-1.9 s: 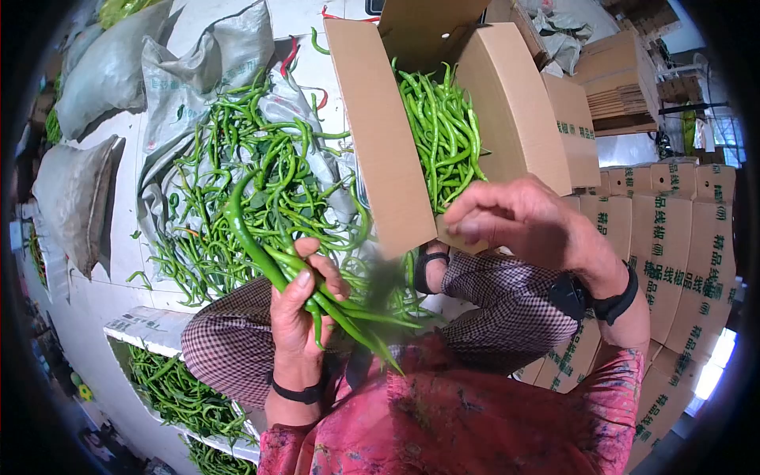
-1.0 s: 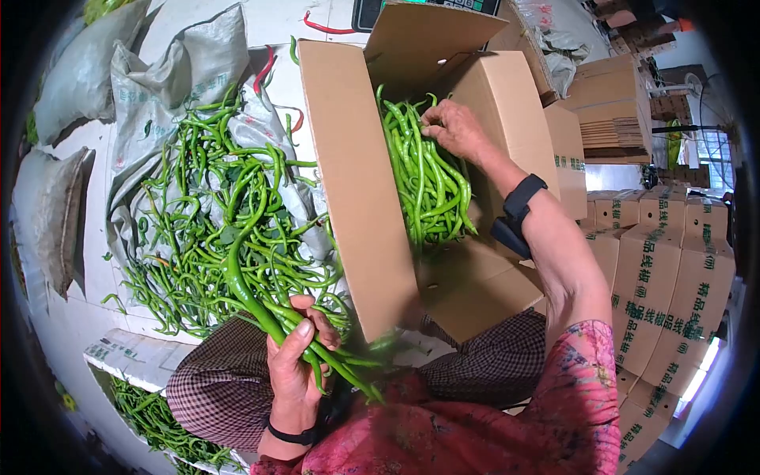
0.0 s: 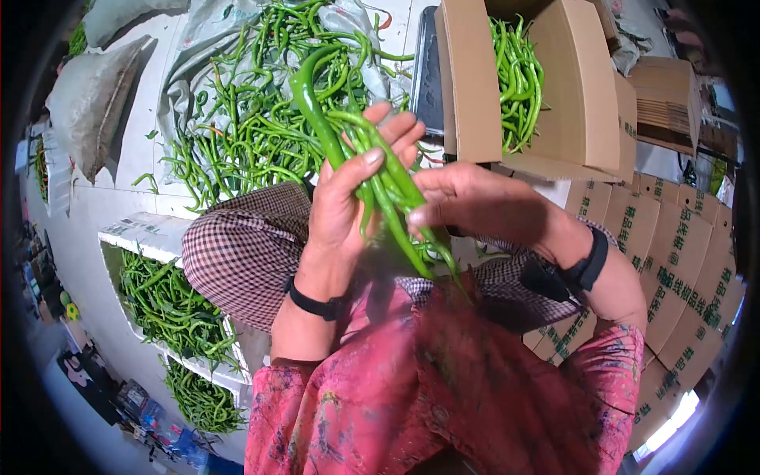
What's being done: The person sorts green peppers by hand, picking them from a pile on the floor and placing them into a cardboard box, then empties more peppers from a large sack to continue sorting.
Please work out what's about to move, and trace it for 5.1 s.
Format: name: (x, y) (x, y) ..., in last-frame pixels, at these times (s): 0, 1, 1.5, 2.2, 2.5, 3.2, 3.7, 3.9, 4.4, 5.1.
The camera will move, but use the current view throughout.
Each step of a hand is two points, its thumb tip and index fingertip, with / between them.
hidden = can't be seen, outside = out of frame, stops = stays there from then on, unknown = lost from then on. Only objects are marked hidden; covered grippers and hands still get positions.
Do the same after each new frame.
bunch of green peppers: (362, 166) (371, 179) (372, 161) (427, 183) (427, 194) (387, 189) (380, 182) (520, 192) (500, 204) (500, 215)
left hand: (378, 151)/(381, 109) (382, 157)/(386, 125) (381, 161)/(380, 119) (375, 195)/(375, 176) (341, 193)/(345, 169) (386, 192)/(394, 177) (320, 157)/(312, 161) (329, 157)/(323, 154) (423, 250)/(428, 223) (446, 280)/(446, 256)
right hand: (412, 224)/(410, 229) (381, 219)/(363, 157) (386, 191)/(374, 133) (438, 187)/(405, 158) (425, 203)/(393, 166) (403, 242)/(392, 176) (445, 225)/(440, 199) (524, 213)/(495, 194) (502, 208)/(480, 185) (522, 183)/(491, 160)

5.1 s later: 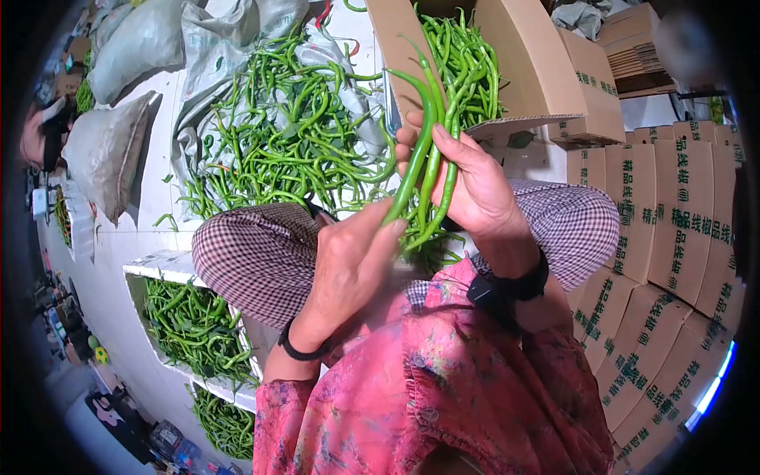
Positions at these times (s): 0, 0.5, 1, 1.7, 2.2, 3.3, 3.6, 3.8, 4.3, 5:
bunch of green peppers: (433, 160) (462, 141) (496, 84) hidden hidden hidden hidden hidden hidden hidden
large bunch of green peppers: hidden hidden hidden hidden hidden hidden (314, 164) (306, 157) (290, 148) (265, 144)
left hand: (396, 231)/(396, 211) (368, 215)/(384, 199) (243, 241)/(256, 210) (256, 220)/(262, 216) (281, 176)/(279, 155) (296, 175)/(280, 168) (314, 177)/(285, 164) (298, 158)/(283, 152) (290, 151)/(277, 154) (262, 150)/(266, 142)
right hand: (445, 126)/(412, 116) (483, 91)/(441, 71) (524, 45)/(491, 17) (396, 81)/(397, 70) (372, 181)/(369, 176) (349, 167)/(353, 158) (331, 175)/(339, 171) (312, 169)/(313, 169) (297, 159)/(298, 153) (282, 170)/(282, 149)

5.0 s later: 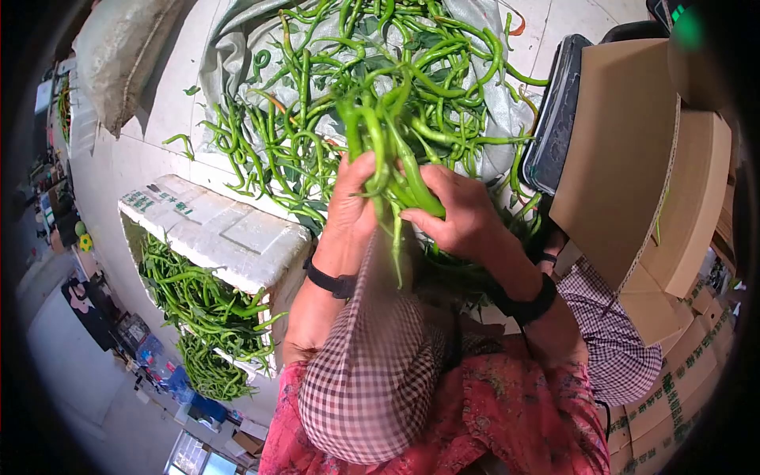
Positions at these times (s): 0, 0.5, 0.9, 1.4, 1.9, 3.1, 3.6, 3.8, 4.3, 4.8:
large bunch of green peppers: (386, 148) (321, 158) (168, 210) (91, 350) hidden (421, 470) (443, 442) (452, 421) (478, 397) (482, 394)
few long curved green peppers: hidden (499, 201) (518, 219) (561, 435) (633, 344) hidden hidden hidden hidden hidden
left hand: (377, 155)/(379, 133) (321, 166)/(320, 118) (161, 246)/(156, 160) (111, 388)/(41, 276) unknown
right hand: (409, 216)/(420, 180) (515, 156)/(492, 155) (551, 170)/(529, 161) (635, 411)/(615, 393) (698, 315)/(696, 287) (672, 367)/(694, 319) (515, 438)/(525, 421) (528, 419)/(529, 399) (553, 371)/(566, 362) (667, 402)/(640, 389)

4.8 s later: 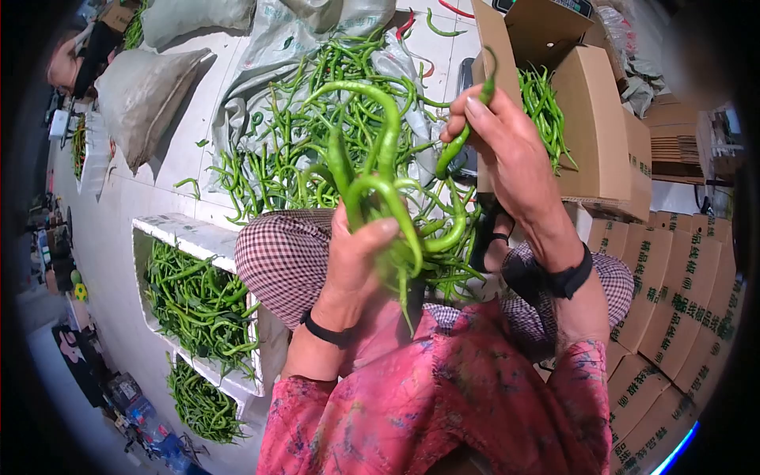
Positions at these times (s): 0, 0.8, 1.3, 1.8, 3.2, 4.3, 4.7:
large bunch of green peppers: (374, 196) (396, 197) (398, 203) (415, 201) (409, 204) (428, 199) (438, 204)
small handful of green peppers: (465, 128) (474, 124) (546, 119) (620, 104) hidden hidden hidden
left hand: (388, 228)/(385, 184) (410, 204)/(396, 172) (409, 200)/(396, 170) (420, 200)/(407, 175) (415, 194)/(413, 177) (426, 203)/(419, 176) (436, 215)/(430, 187)
right hand: (467, 105)/(447, 119) (494, 70)/(460, 68) (546, 67)/(521, 60) (629, 69)/(589, 32) (436, 247)/(439, 225) (478, 215)/(462, 206) (484, 204)/(459, 193)

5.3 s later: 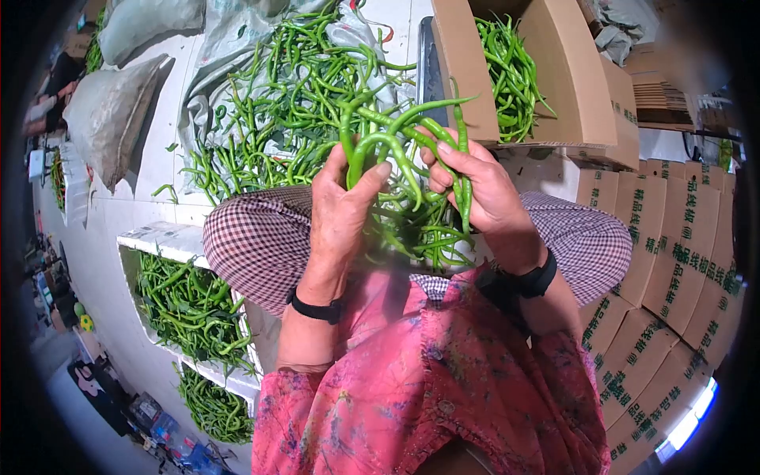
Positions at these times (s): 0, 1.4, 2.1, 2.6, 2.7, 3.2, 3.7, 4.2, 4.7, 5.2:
large bunch of green peppers: (398, 154) (411, 172) (431, 173) (381, 194) (399, 182) (458, 173) (424, 176) (390, 170) stops
left hand: (387, 166)/(375, 147) (395, 172)/(410, 169) (353, 155)/(373, 153) (326, 154)/(342, 144) (316, 152)/(333, 138) (329, 150)/(332, 140) (374, 157)/(362, 138) (399, 169)/(375, 132) (391, 169)/(371, 125) (396, 173)/(375, 135)
right hand: (444, 144)/(420, 131) (423, 149)/(413, 146) (452, 115)/(440, 102) (381, 212)/(364, 173) (405, 198)/(393, 174) (463, 141)/(447, 127) (430, 129)/(412, 120) (406, 146)/(393, 122) (413, 142)/(394, 117) (404, 151)/(388, 125)

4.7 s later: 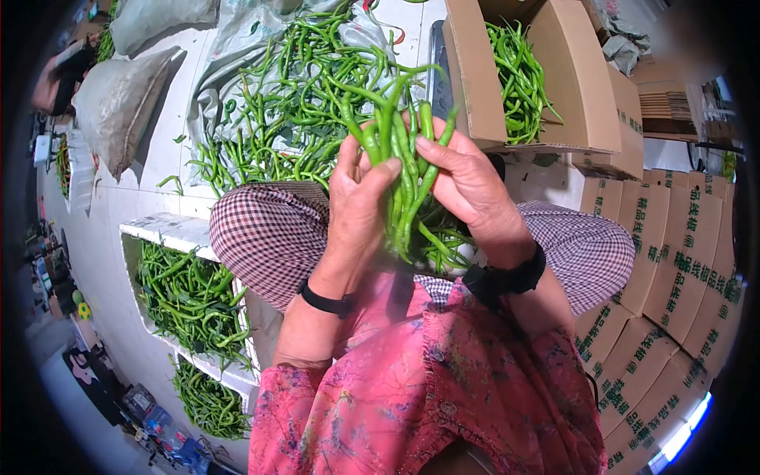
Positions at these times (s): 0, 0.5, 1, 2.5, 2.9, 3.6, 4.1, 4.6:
large bunch of green peppers: (398, 160) (400, 161) (402, 162) (402, 181) (414, 176) (479, 176) (484, 182) (542, 181)
curled green pepper: hidden hidden hidden (404, 151) (412, 154) (343, 159) stops
thin pale green pepper: hidden hidden hidden (447, 165) (462, 168) (432, 163) (427, 156) (410, 174)
left hand: (402, 162)/(382, 120) (406, 166)/(386, 130) (398, 159)/(379, 129) (395, 171)/(405, 142) (411, 180)/(416, 135) (442, 227)/(448, 183) (432, 185)/(420, 169) (407, 193)/(405, 182)
right hand: (424, 137)/(406, 113) (415, 145)/(400, 120) (434, 163)/(419, 135) (487, 189)/(471, 175) (476, 203)/(479, 169) (482, 168)/(472, 143) (467, 184)/(470, 140) (565, 182)/(524, 128)

